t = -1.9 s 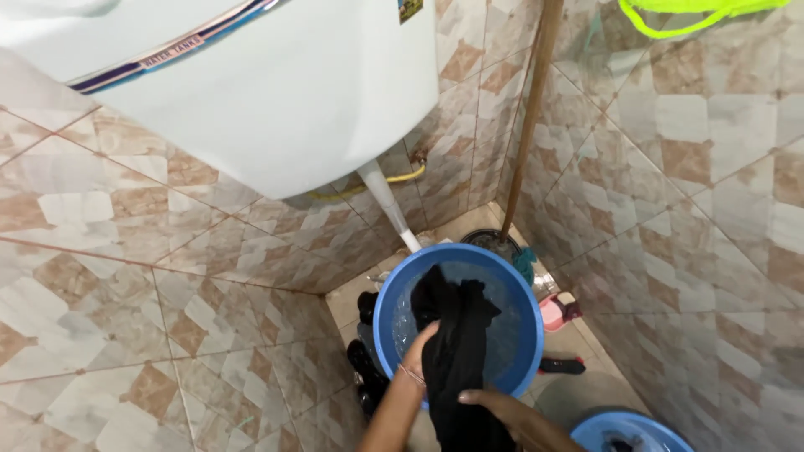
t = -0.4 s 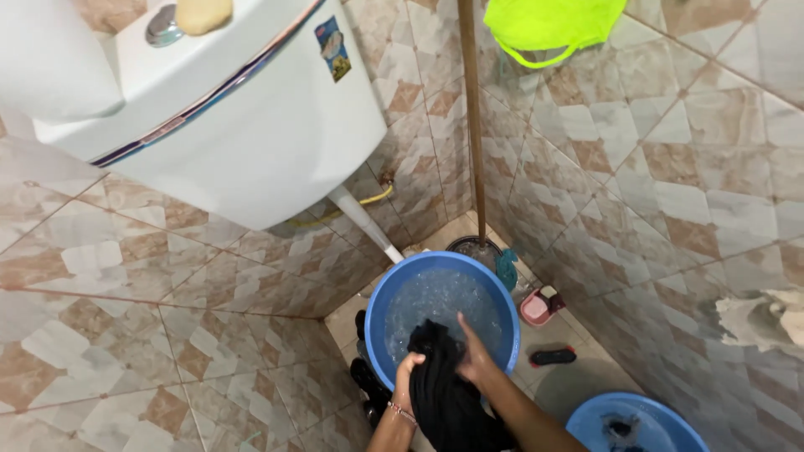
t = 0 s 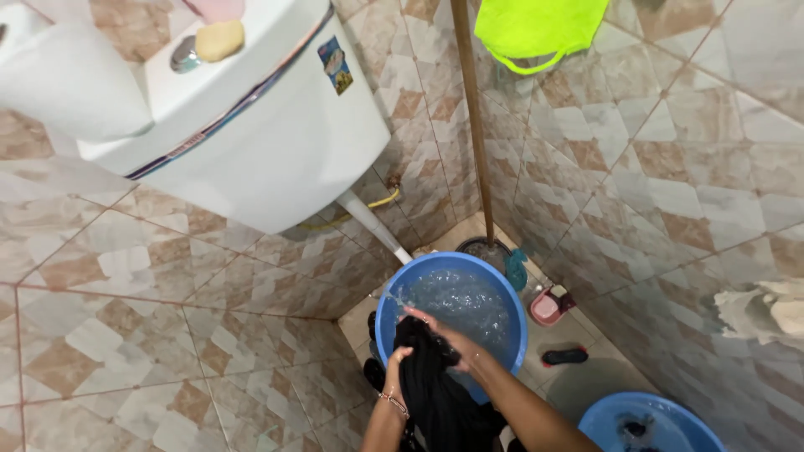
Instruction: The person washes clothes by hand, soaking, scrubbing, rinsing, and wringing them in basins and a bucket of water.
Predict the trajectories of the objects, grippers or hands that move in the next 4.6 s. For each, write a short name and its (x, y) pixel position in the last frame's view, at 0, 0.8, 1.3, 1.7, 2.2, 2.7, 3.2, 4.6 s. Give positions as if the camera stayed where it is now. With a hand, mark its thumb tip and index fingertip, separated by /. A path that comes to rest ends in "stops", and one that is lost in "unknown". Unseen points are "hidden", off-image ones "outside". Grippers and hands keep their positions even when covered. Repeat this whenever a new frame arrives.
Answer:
black garment: (433, 383) (466, 416) outside outside outside outside stops
left hand: (411, 351)/(432, 354) (424, 385)/(434, 372) outside outside outside outside outside outside
right hand: (434, 321)/(408, 315) (443, 341)/(439, 328) outside outside outside outside outside outside

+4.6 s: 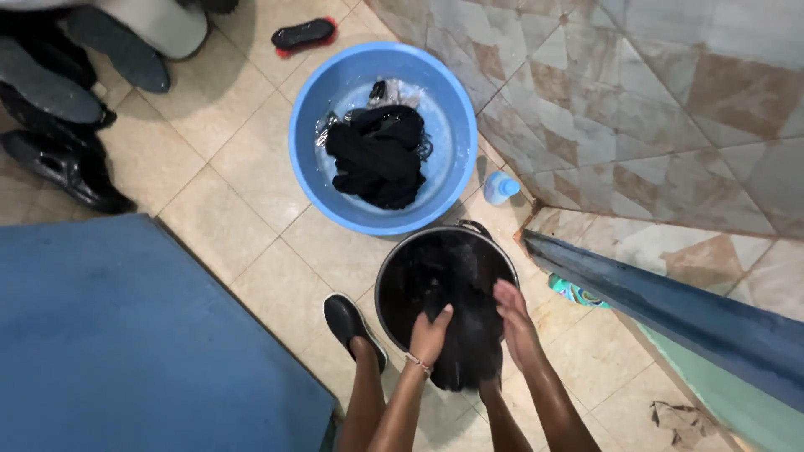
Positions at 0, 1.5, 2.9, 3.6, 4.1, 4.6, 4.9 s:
black garment with white trim: (460, 314) (451, 288) (462, 279) (459, 315) (467, 287) (467, 284) (450, 274)
left hand: (448, 306)/(449, 305) (427, 294)/(431, 287) (450, 305)/(455, 299) (421, 282)/(427, 279) (457, 312)/(470, 307) (486, 297)/(492, 304) (470, 291)/(453, 282)
right hand: (491, 312)/(490, 287) (498, 331)/(493, 316) (494, 295)/(485, 283) (509, 339)/(506, 318) (484, 295)/(458, 295) (479, 343)/(467, 351) (454, 327)/(465, 305)

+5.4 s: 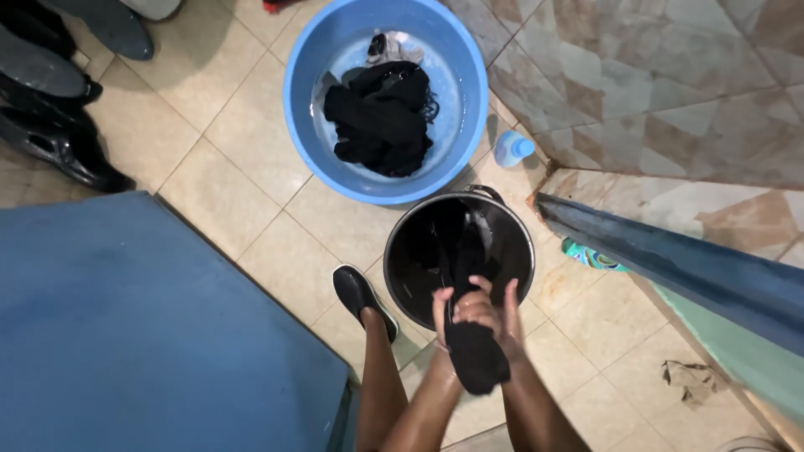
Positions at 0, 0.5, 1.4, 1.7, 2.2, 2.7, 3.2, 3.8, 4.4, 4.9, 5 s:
black garment with white trim: (467, 295) (479, 294) (480, 297) (473, 276) (472, 289) (527, 294) (515, 312) (499, 271) (531, 323) (526, 305) (525, 305)
left hand: (448, 289)/(466, 286) (499, 329)/(501, 341) (449, 275)/(511, 268) (482, 273)/(483, 278) (507, 291)/(467, 277) (488, 263)/(530, 278) (487, 252)/(518, 248) (494, 254)/(501, 249) (527, 268)/(524, 252) (501, 257)/(502, 258) (505, 263)/(505, 261)
right hand: (492, 303)/(464, 281) (457, 285)/(454, 274) (514, 294)/(495, 308) (474, 313)/(468, 320) (504, 272)/(480, 280) (560, 289)/(518, 286) (534, 307)/(518, 333) (501, 315)/(514, 245) (514, 310)/(512, 314) (503, 330)/(502, 297) (509, 331)/(515, 298)

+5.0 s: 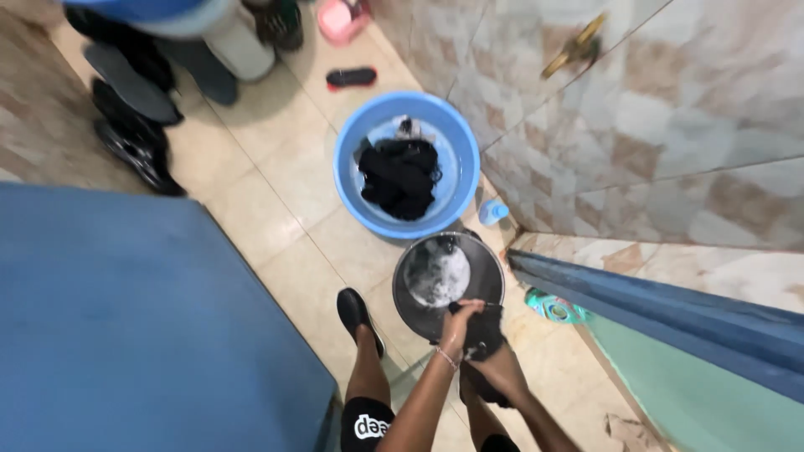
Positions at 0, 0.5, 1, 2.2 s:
black garment with white trim: (484, 342) (524, 395) (416, 329) outside
left hand: (474, 305)/(475, 306) (369, 297)/(387, 296) (198, 278)/(231, 267) outside
right hand: (466, 359)/(477, 336) (518, 363)/(512, 342) (415, 359)/(458, 260) (228, 123)/(190, 136)

